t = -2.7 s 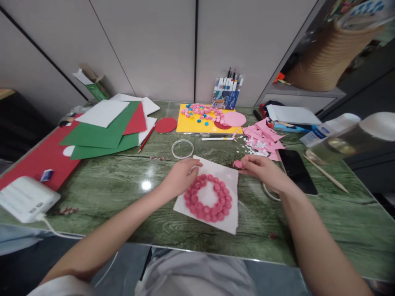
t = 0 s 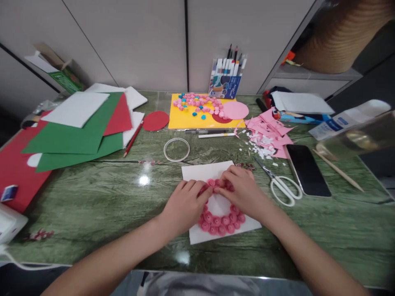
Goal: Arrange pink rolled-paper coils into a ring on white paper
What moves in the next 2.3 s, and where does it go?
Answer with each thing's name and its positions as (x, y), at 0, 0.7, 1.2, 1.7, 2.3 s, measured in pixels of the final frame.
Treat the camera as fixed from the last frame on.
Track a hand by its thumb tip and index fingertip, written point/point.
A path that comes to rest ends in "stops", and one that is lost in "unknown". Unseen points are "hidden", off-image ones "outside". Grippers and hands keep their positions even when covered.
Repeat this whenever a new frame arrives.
left hand: (203, 199)/(213, 188) (184, 177)/(192, 169) (176, 165)/(180, 158) (178, 164)/(180, 163) (177, 163)/(179, 162)
right hand: (216, 188)/(224, 188) (216, 188)/(225, 183) (216, 188)/(225, 183) (215, 184)/(222, 180) (214, 188)/(222, 180)

